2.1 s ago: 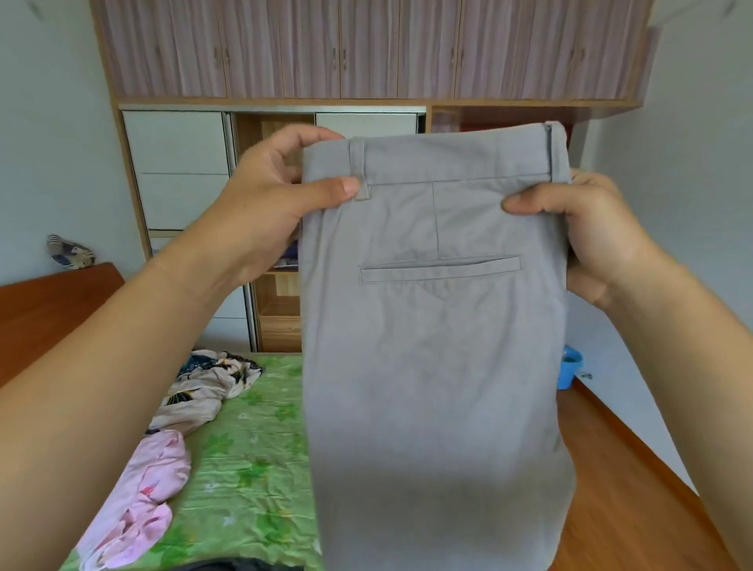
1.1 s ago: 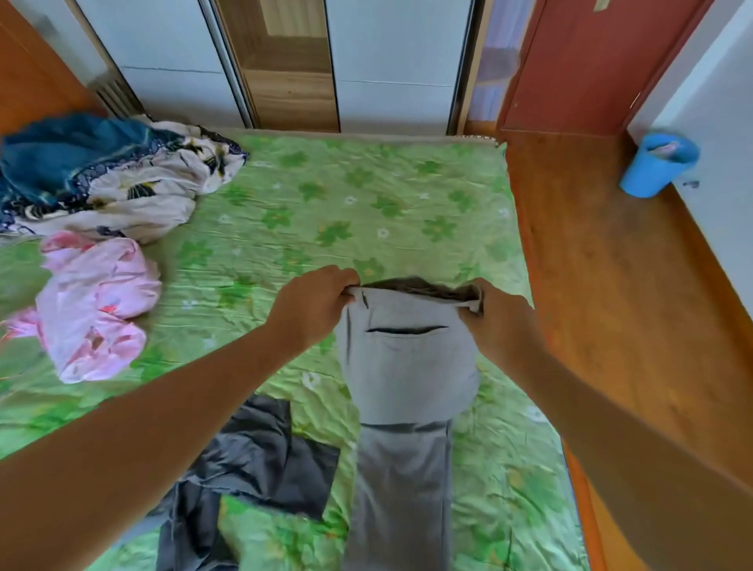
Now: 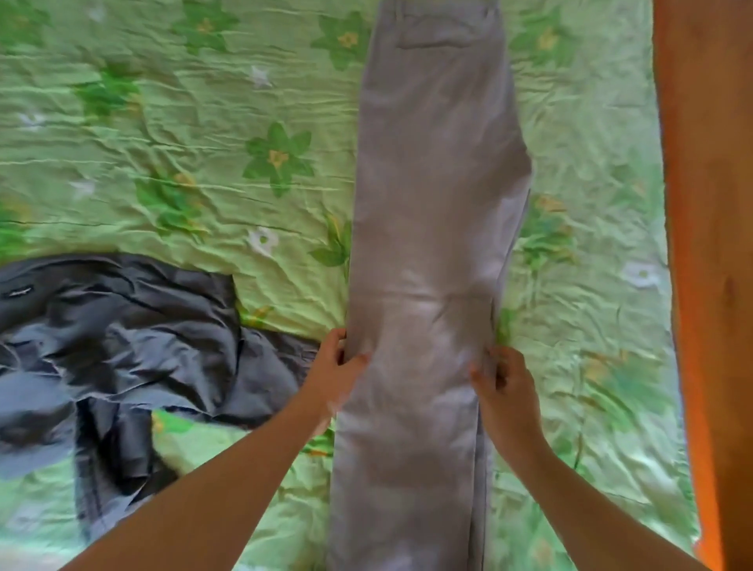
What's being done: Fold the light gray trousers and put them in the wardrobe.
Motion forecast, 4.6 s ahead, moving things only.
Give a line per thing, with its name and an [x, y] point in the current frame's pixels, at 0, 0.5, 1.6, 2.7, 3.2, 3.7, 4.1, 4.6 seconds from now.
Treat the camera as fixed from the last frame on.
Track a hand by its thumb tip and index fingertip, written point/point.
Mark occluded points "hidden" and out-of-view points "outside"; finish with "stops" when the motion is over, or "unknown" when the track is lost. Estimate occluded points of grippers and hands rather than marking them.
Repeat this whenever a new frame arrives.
light gray trousers: [426, 288] [416, 365] [411, 483] [429, 401] [427, 317] [428, 249] [436, 192] [433, 210]
left hand: [369, 356]/[363, 338] [381, 445]/[388, 439] outside [364, 478]/[358, 472] [392, 377]/[386, 347] [411, 221]/[405, 185] [416, 88]/[417, 50] [415, 129]/[413, 95]
right hand: [468, 364]/[481, 357] [448, 430]/[452, 435] outside [485, 504]/[487, 506] [432, 374]/[443, 344] [432, 214]/[444, 179] [431, 88]/[446, 48] [435, 114]/[451, 85]

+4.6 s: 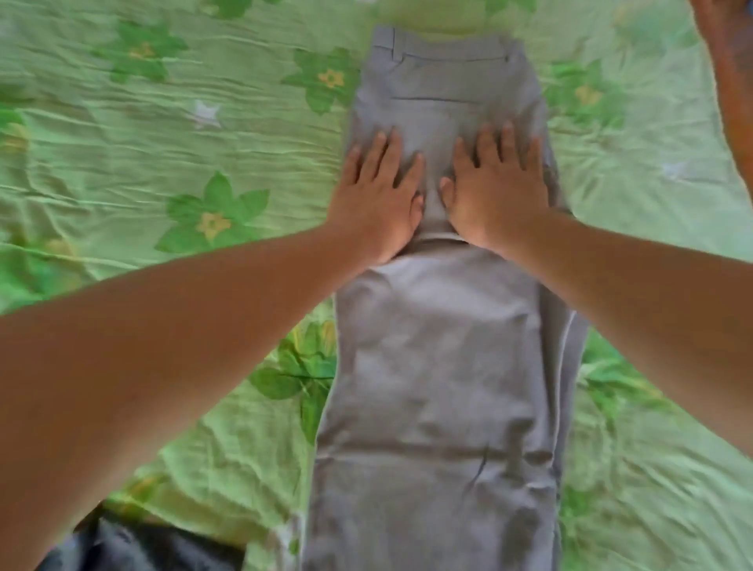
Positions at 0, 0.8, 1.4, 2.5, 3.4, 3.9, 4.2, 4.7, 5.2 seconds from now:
light gray trousers: [445, 312] [429, 558] outside [453, 531] outside [439, 477] [445, 527] outside outside
left hand: [419, 195]/[416, 151] outside outside outside outside [331, 570]/[346, 551] outside outside outside
right hand: [447, 177]/[467, 142] outside outside outside outside outside outside outside outside

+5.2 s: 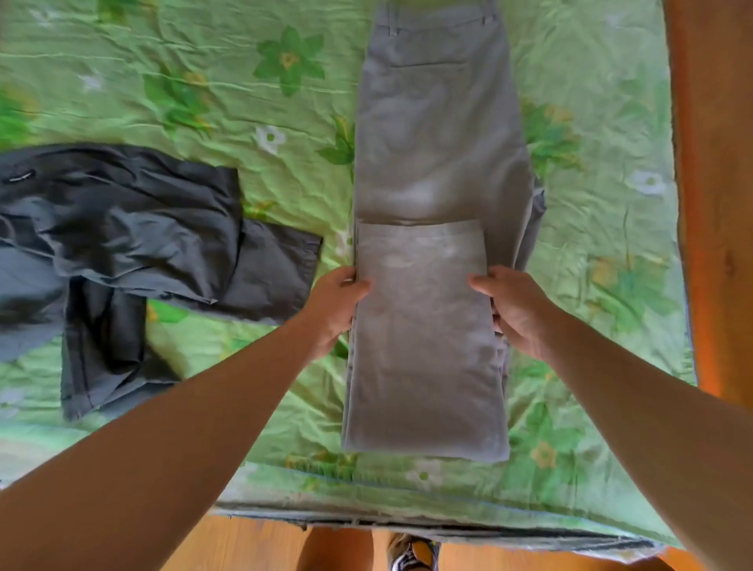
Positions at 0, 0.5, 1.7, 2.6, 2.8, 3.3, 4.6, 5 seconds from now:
light gray trousers: [438, 235] [435, 216] [443, 222] [443, 214] [442, 216] [441, 206] stops
left hand: [371, 286]/[377, 281] [378, 187]/[373, 202] [373, 379]/[376, 370] [373, 95]/[374, 86] [375, 111]/[374, 107] [371, 191]/[368, 192] [390, 256]/[364, 203] [385, 259]/[363, 207]
right hand: [466, 278]/[464, 281] [464, 176]/[463, 178] [470, 380]/[468, 372] [468, 83]/[471, 99] [459, 105]/[459, 114] [465, 176]/[462, 185] [530, 239]/[535, 215] [577, 222]/[570, 228]

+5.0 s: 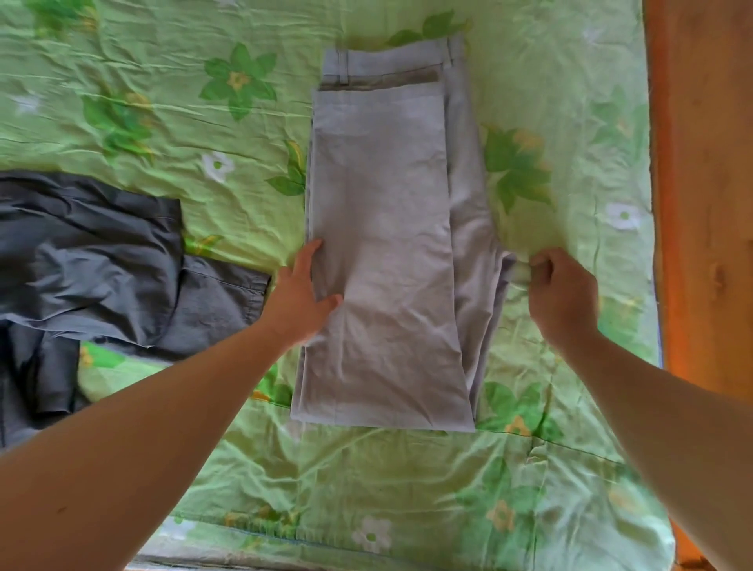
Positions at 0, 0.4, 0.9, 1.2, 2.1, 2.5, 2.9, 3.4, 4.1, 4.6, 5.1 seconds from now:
light gray trousers: [398, 241] [398, 244] [396, 249] [396, 243] [399, 145] [399, 182] [392, 308] [397, 289] [391, 271] [393, 280] [394, 286]
left hand: [339, 296]/[316, 240] [340, 294]/[318, 239] [273, 359]/[315, 328] [296, 343]/[313, 329] [327, 177]/[325, 171] [313, 238]/[321, 218] [322, 337]/[322, 323] [322, 203]/[313, 197] [368, 306]/[360, 254] [330, 349]/[321, 302] [365, 223]/[354, 163]
right hand: [542, 260]/[536, 264] [499, 252]/[511, 265] [481, 386]/[442, 338] [485, 376]/[448, 330] [447, 173]/[442, 169] [445, 225]/[443, 237] [437, 346]/[440, 355] [445, 211]/[447, 220] [397, 294]/[403, 249] [436, 333]/[455, 285] [411, 221]/[419, 169]

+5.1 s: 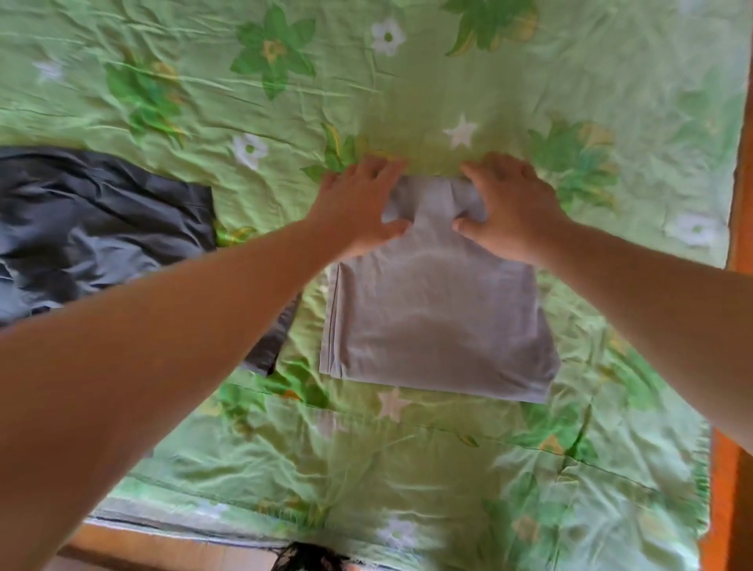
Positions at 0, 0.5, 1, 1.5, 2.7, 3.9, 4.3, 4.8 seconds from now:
light gray trousers: [433, 292] [437, 286] [483, 126] [451, 227] [449, 221] hidden hidden hidden
left hand: [408, 224]/[398, 155] [375, 210]/[372, 195] [371, 220]/[405, 168] [426, 219]/[415, 166] [394, 225]/[396, 179] unknown
right hand: [456, 224]/[470, 165] [498, 221]/[508, 204] [559, 247]/[551, 184] [445, 220]/[475, 165] [499, 250]/[493, 192] unknown

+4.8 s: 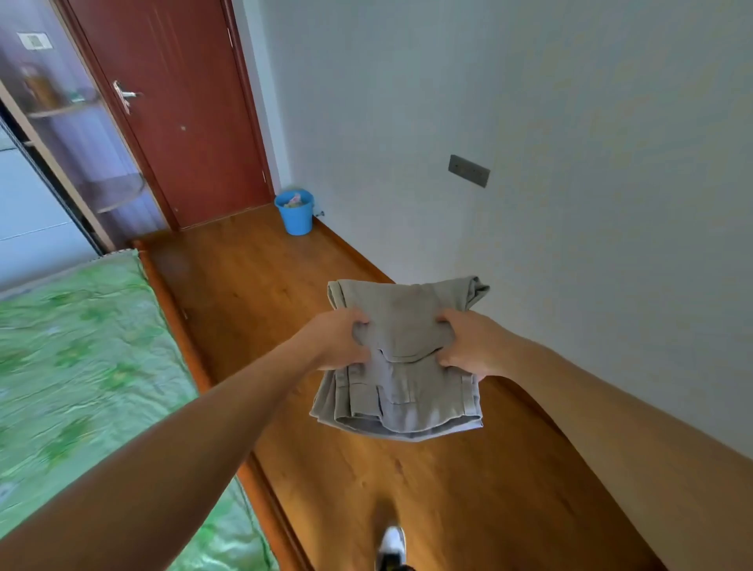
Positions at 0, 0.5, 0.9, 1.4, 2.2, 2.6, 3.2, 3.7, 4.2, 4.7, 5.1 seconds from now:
light gray trousers: [402, 357] [306, 238] [245, 193] [198, 144] [77, 132] [36, 133] outside outside outside outside outside
left hand: [367, 351]/[369, 315] [283, 236]/[277, 219] [227, 193]/[217, 182] [183, 147]/[172, 139] [63, 131]/[48, 131] [25, 132]/[6, 135] outside outside outside outside outside
right hand: [438, 357]/[436, 321] [326, 228]/[323, 207] [262, 181]/[255, 169] [210, 132]/[197, 126] [85, 119]/[71, 119] [38, 120]/[22, 122] outside outside outside outside outside

